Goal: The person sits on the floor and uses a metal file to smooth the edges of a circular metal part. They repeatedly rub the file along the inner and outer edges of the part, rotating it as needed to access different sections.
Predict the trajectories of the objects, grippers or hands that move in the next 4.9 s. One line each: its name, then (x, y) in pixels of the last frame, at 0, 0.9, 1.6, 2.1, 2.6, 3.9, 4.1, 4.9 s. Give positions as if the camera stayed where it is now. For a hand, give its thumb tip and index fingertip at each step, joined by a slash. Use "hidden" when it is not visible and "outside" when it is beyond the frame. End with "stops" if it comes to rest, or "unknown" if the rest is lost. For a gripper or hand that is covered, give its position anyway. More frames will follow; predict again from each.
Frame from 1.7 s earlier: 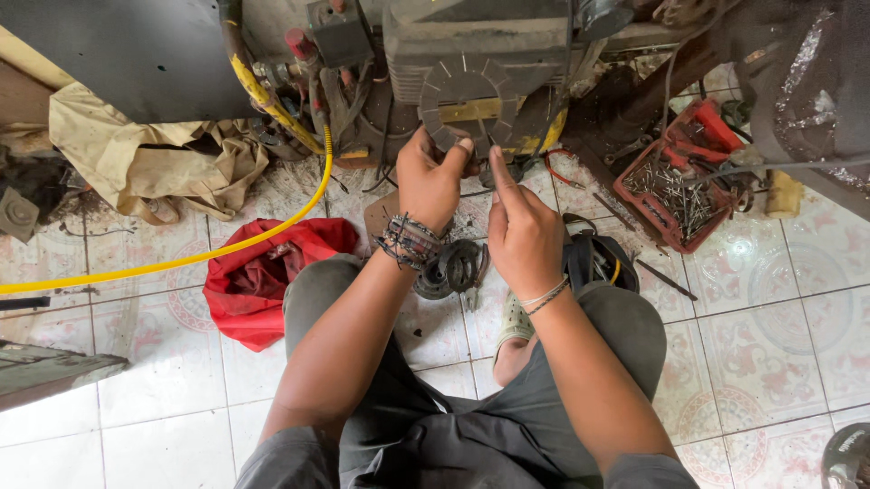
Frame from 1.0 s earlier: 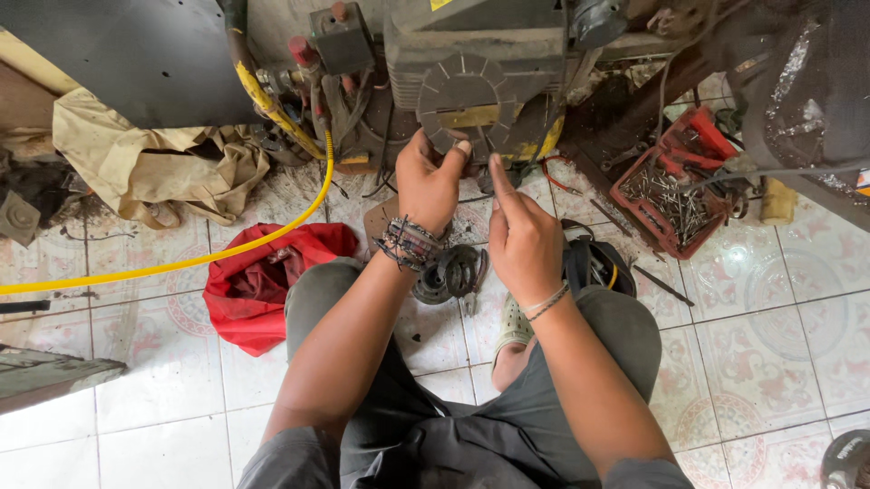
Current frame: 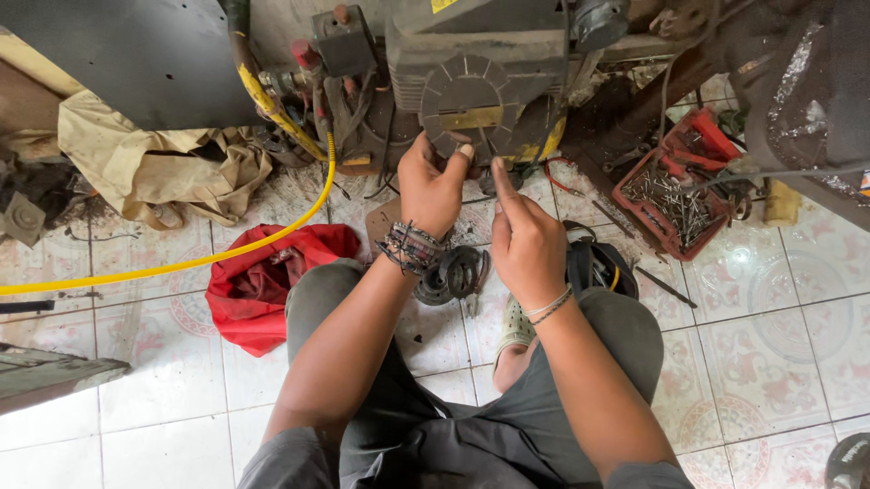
grooved metal ring disc: (469, 106) (461, 97) (467, 97) (495, 114) (467, 104) (456, 100) (465, 108) (456, 102)
thin flat metal file blade: (489, 147) (487, 149) (510, 156) (512, 140) (493, 149) (483, 151) stops
right hand: (509, 205)/(496, 164) (509, 206)/(493, 165) (518, 206)/(520, 161) (526, 192)/(520, 148) (510, 206)/(500, 163) (506, 209)/(489, 165) stops

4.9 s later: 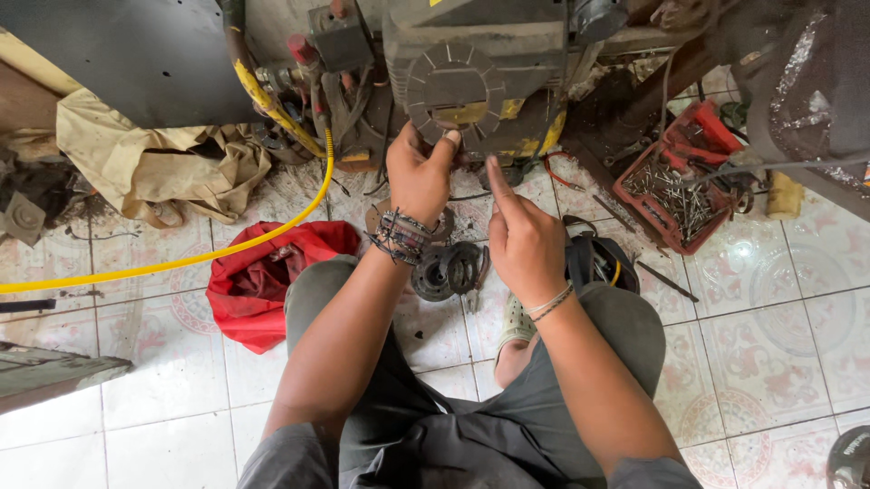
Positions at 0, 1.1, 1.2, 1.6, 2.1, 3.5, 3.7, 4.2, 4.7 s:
grooved metal ring disc: (454, 94) (463, 103) (454, 97) (456, 104) (457, 97) (461, 91) (464, 92) (491, 112) (461, 96)
thin flat metal file blade: (484, 147) (483, 139) (482, 143) (484, 146) (482, 141) (544, 143) (532, 142) (496, 130) (511, 145)
right hand: (507, 207)/(488, 161) (506, 197)/(489, 151) (505, 203)/(488, 158) (508, 204)/(490, 159) (509, 202)/(489, 157) (541, 192)/(555, 143) (531, 196)/(541, 147) (522, 188)/(507, 146) (525, 195)/(520, 148)

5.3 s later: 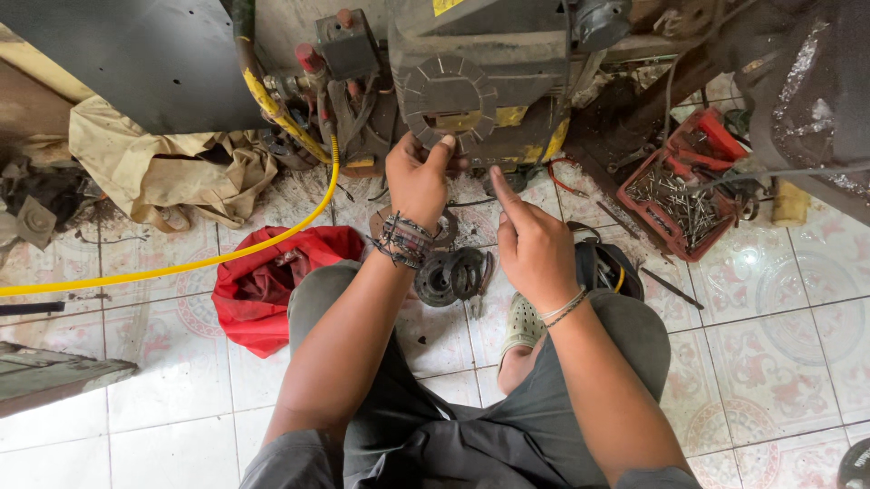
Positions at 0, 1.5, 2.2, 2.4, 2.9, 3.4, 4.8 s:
grooved metal ring disc: (450, 105) (464, 121) (468, 102) (498, 113) (481, 108) (453, 102) (449, 106)
thin flat metal file blade: (488, 160) (485, 154) (511, 146) (520, 137) (509, 140) (488, 155) (483, 155)
left hand: (446, 140)/(451, 137) (455, 150)/(458, 151) (461, 141)/(467, 135) (474, 143)/(477, 137) (465, 146)/(472, 139) (448, 139)/(453, 136) (443, 143)/(448, 144)
right hand: (510, 214)/(490, 171) (510, 217)/(491, 167) (527, 203)/(520, 154) (535, 198)/(530, 153) (526, 199)/(518, 152) (512, 212)/(493, 168) (509, 214)/(490, 166)

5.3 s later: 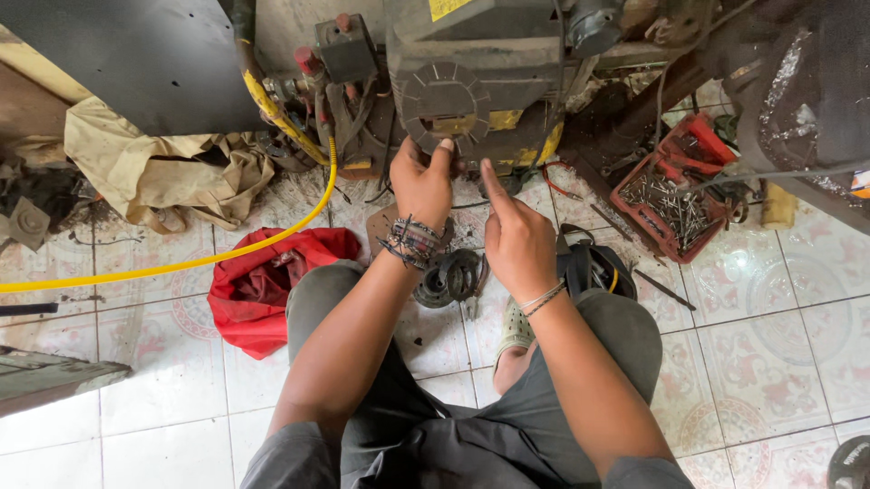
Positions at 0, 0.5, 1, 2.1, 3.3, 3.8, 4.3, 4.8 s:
grooved metal ring disc: (444, 109) (450, 112) (447, 108) (453, 112) (461, 120) (477, 130) (483, 112) (491, 121)
thin flat metal file blade: (477, 153) (481, 153) (479, 153) (481, 153) (480, 146) (485, 146) (559, 142) (499, 138)
left hand: (442, 141)/(448, 143) (443, 144)/(446, 148) (445, 142)/(450, 146) (446, 147)/(451, 148) (455, 150)/(458, 153) (465, 160)/(466, 159) (465, 150)/(471, 140) (465, 147)/(471, 138)
right hand: (500, 211)/(482, 162) (505, 211)/(488, 162) (503, 212)/(484, 163) (506, 210)/(487, 164) (505, 204)/(486, 156) (508, 202)/(488, 154) (558, 187)/(570, 148) (529, 197)/(513, 152)

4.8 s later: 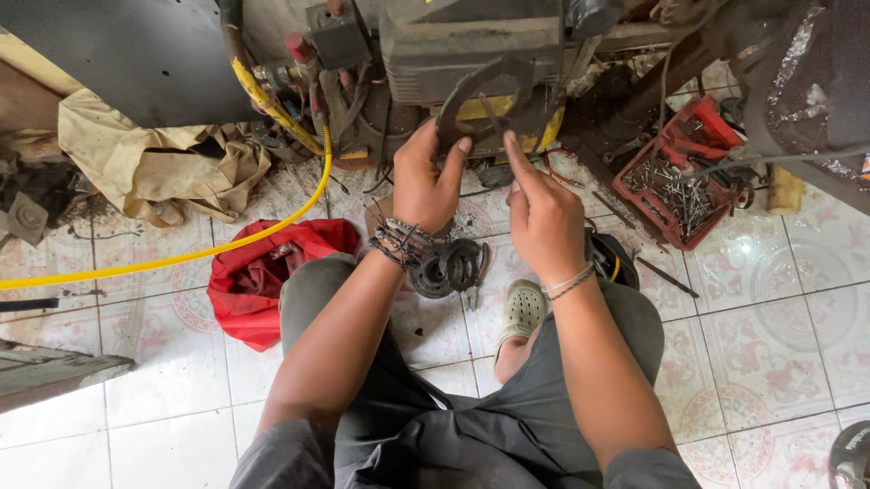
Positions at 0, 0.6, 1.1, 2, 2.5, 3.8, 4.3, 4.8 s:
grooved metal ring disc: (487, 106) (448, 90) (440, 88) (439, 86) (446, 91) (458, 104) (461, 104) (448, 96)
thin flat metal file blade: (495, 124) (509, 142) (472, 150) (473, 149) (474, 147) (476, 138) (477, 135) (473, 143)
left hand: (460, 133)/(466, 124) (442, 125)/(448, 120) (432, 123)/(440, 118) (436, 122)/(441, 116) (439, 130)/(442, 126) (450, 131)/(453, 130) (454, 135)/(460, 137) (440, 132)/(448, 133)
right hand: (527, 184)/(509, 138) (515, 191)/(520, 137) (498, 204)/(478, 161) (501, 203)/(477, 158) (502, 206)/(480, 161) (502, 198)/(482, 151) (501, 194)/(483, 147) (502, 204)/(483, 155)

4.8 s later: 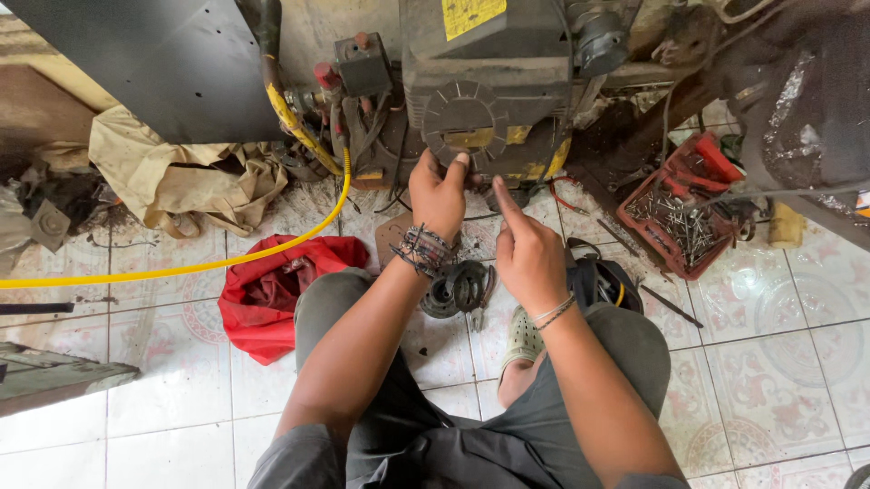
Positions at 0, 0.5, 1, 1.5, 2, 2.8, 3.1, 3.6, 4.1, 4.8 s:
grooved metal ring disc: (465, 125) (466, 124) (474, 128) (477, 132) (459, 120) (503, 136) (507, 141) (482, 120) (487, 130) (486, 133)
thin flat metal file blade: (488, 168) (489, 171) (493, 164) (494, 159) (496, 165) (509, 157) (514, 158) (515, 160) (511, 157) (497, 158)
left hand: (456, 157)/(463, 159) (456, 155)/(464, 157) (464, 159)/(470, 159) (468, 160)/(475, 161) (452, 149)/(459, 148) (476, 155)/(483, 148) (480, 158)/(486, 148) (470, 156)/(479, 153) (476, 161)/(485, 157) (476, 164)/(483, 161)
right hand: (514, 226)/(497, 180) (513, 227)/(495, 186) (515, 222)/(498, 178) (515, 217)/(500, 172) (515, 223)/(502, 177) (526, 209)/(514, 168) (530, 209)/(522, 169) (528, 212)/(521, 171) (527, 216)/(518, 170) (518, 218)/(503, 172)

